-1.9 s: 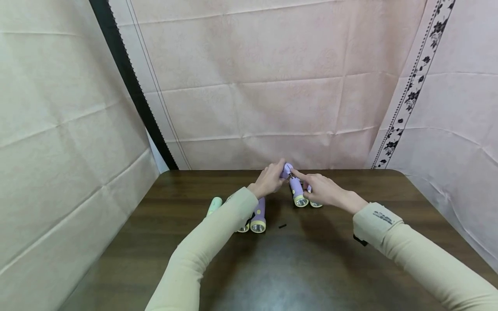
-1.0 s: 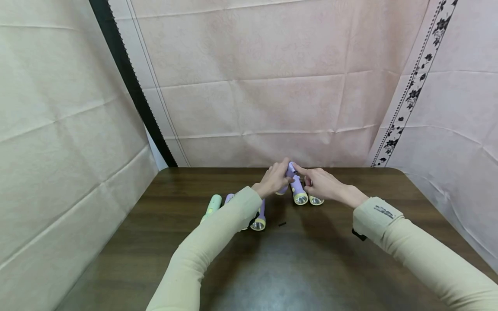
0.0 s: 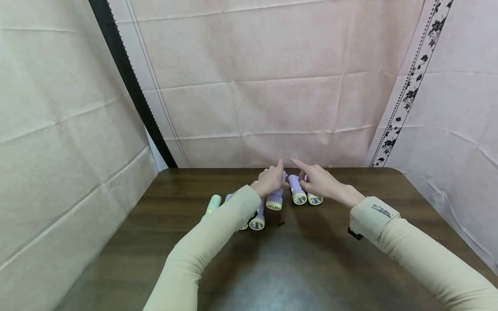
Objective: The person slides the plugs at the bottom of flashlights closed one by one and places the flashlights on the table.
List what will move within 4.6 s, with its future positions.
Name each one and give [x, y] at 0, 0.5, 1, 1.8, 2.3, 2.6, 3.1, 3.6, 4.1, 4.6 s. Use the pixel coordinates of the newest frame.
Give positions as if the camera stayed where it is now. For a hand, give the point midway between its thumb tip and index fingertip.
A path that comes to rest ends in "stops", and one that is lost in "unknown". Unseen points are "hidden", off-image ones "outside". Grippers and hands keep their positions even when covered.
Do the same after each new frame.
purple flashlight with yellow rim: [276, 194] [275, 212] [278, 213] [278, 212] [282, 215] stops
purple flashlight with yellow rim: [296, 189] [296, 189] [296, 189] [296, 189] [296, 189] [301, 191] [296, 191] [291, 176] [285, 172] [286, 174]
left hand: [284, 177] [280, 194] [279, 200] [282, 190] [296, 176] [298, 177] [295, 178] [292, 170] [285, 170] [287, 173]
right hand: [295, 170] [292, 174] [295, 175] [299, 174] [305, 175] [309, 176] [311, 178] [316, 173] [315, 175] [304, 177]

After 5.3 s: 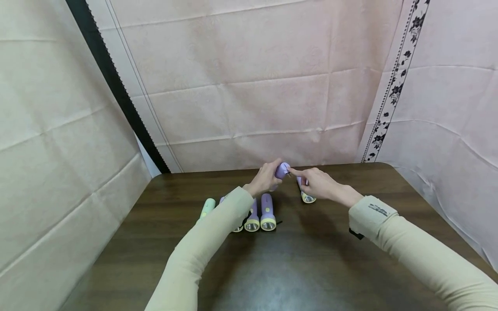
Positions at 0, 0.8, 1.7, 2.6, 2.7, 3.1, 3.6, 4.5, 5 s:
purple flashlight with yellow rim: [279, 175] [281, 179] [281, 188] [286, 214] stops
purple flashlight with yellow rim: [306, 190] [306, 190] [306, 190] [306, 190] [306, 190] [306, 190] [306, 190] [307, 186] [299, 170]
left hand: [281, 174] [284, 175] [286, 175] [288, 200] [287, 201] [290, 201] [302, 182] [307, 178] [301, 168]
right hand: [293, 177] [293, 174] [293, 168] [296, 175] [297, 175] [298, 176] [307, 174] [317, 175] [319, 165]

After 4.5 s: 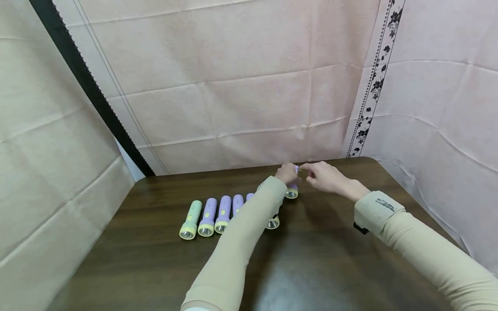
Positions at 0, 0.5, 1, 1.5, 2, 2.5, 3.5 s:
purple flashlight with yellow rim: [292, 184] [283, 168] [277, 170] [278, 171] [279, 173] [278, 177] [286, 212]
left hand: [293, 176] [286, 166] [278, 170] [279, 171] [282, 171] [284, 172] [288, 197]

